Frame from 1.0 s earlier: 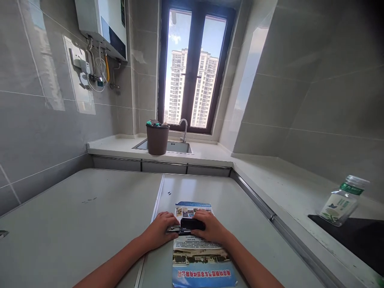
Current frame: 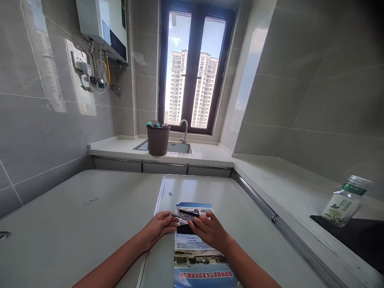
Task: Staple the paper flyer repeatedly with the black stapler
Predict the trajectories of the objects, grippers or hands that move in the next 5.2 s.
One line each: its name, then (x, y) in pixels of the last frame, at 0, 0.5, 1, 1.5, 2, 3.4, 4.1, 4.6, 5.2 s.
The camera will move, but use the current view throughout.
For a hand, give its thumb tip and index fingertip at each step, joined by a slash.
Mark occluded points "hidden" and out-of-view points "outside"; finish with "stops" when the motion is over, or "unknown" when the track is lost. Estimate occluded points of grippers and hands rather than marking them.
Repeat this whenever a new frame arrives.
black stapler: (189, 218) (195, 216) (190, 225) (186, 223) (190, 224) stops
left hand: (175, 216)/(177, 217) (170, 207)/(173, 209) (169, 206)/(174, 208) (180, 228)/(184, 215) (183, 242)/(186, 228) (171, 200)/(174, 195) (170, 214)/(174, 217) (175, 219)/(181, 217) (176, 227)/(179, 225)
right hand: (196, 223)/(190, 224) (197, 221)/(199, 213) (194, 230)/(196, 222) (184, 233)/(180, 230) (188, 242)/(184, 245) (217, 205)/(214, 202) (209, 203)/(205, 205) (192, 233)/(189, 221) (193, 233)/(189, 221)

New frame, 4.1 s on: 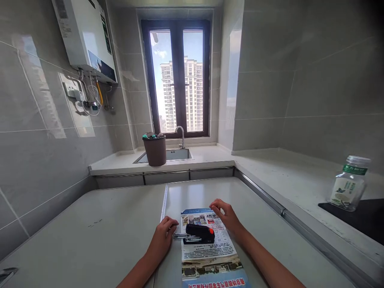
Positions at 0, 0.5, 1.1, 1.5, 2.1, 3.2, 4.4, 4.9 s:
left hand: (175, 225)/(179, 227) (179, 229)/(186, 226) (182, 237)/(185, 235) (182, 238)/(185, 236) (182, 239)/(185, 240) (181, 240)/(185, 239) (180, 239)/(183, 238) (177, 237)/(179, 241)
right hand: (212, 207)/(209, 209) (199, 241)/(195, 229) (200, 241)/(195, 229) (200, 240)/(195, 229) (200, 241)/(195, 229) (199, 241)/(196, 231) (200, 241)/(196, 230) (200, 236)/(197, 227)

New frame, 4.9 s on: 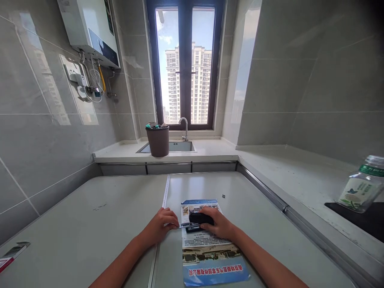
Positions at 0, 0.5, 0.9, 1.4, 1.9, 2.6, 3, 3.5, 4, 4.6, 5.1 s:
black stapler: (199, 221) (195, 226) (194, 229) (231, 193) (234, 211) (227, 213) stops
left hand: (178, 225)/(180, 229) (182, 228)/(184, 233) (183, 227)/(180, 225) (186, 237)/(190, 222) (185, 235)/(189, 221) unknown
right hand: (200, 226)/(198, 217) (196, 233)/(194, 222) (196, 235)/(193, 224) (230, 197)/(231, 192) (235, 216)/(232, 212) (224, 215)/(219, 211) stops

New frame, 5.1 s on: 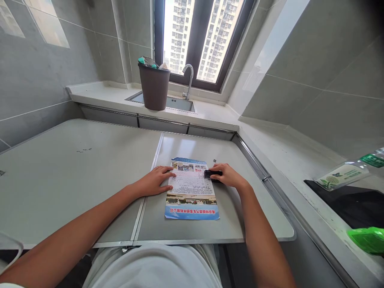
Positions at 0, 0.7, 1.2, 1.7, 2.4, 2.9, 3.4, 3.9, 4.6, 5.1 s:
black stapler: (213, 174) (213, 173) (213, 173) (210, 174) (213, 177) (221, 178) (231, 175) (219, 159) (219, 182) (228, 185)
printed paper flyer: (191, 188) (191, 188) (191, 188) (191, 188) (191, 188) (191, 188) (191, 188) (191, 188) (217, 191) (225, 193)
right hand: (210, 176)/(205, 173) (210, 176)/(205, 173) (210, 176)/(206, 172) (210, 176)/(206, 172) (211, 178)/(209, 175) (212, 180)/(209, 179) (220, 178)/(219, 175) (212, 163)/(214, 161) (212, 189)/(211, 184) (219, 187)/(215, 181)

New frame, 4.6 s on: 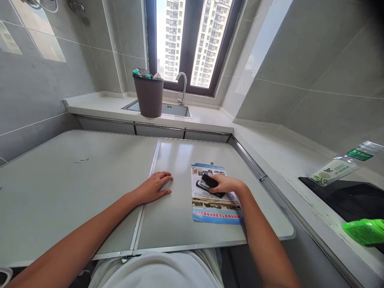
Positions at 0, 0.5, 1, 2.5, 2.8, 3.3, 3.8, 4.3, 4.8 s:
black stapler: (209, 185) (217, 187) (206, 187) (206, 187) (198, 185) (201, 177) (204, 178) (201, 178) (199, 179)
right hand: (210, 192)/(209, 187) (217, 189)/(212, 184) (204, 171)/(204, 162) (194, 167)/(194, 167) (192, 195)/(189, 185) (189, 183)/(187, 175) (202, 178)/(201, 177) (201, 177)/(198, 179) (200, 177)/(197, 178)

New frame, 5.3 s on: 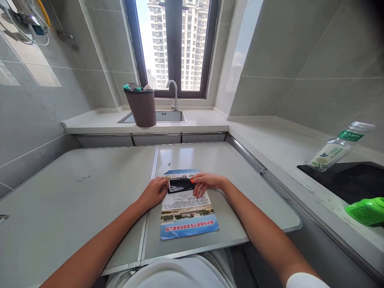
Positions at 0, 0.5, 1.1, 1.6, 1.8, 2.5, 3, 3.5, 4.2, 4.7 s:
black stapler: (181, 185) (174, 186) (177, 185) (174, 183) (175, 182) (178, 185) (193, 183) (192, 183) stops
printed paper flyer: (187, 204) (178, 204) (183, 204) (177, 200) (181, 199) (185, 202) (201, 200) stops
left hand: (166, 188)/(169, 190) (160, 185)/(165, 186) (159, 172)/(164, 172) (165, 169)/(166, 162) (165, 169)/(166, 162) (159, 174)/(163, 169) (176, 191)/(180, 183) (176, 191)/(180, 186) (176, 191)/(178, 182) (176, 191)/(178, 183)
right hand: (191, 181)/(189, 184) (184, 181)/(181, 185) (187, 185)/(184, 182) (183, 183)/(181, 182) (184, 183)/(181, 181) (189, 184)/(187, 182) (206, 184)/(202, 180) (203, 179)/(200, 180) (202, 182)/(201, 181) (193, 188)/(190, 181)

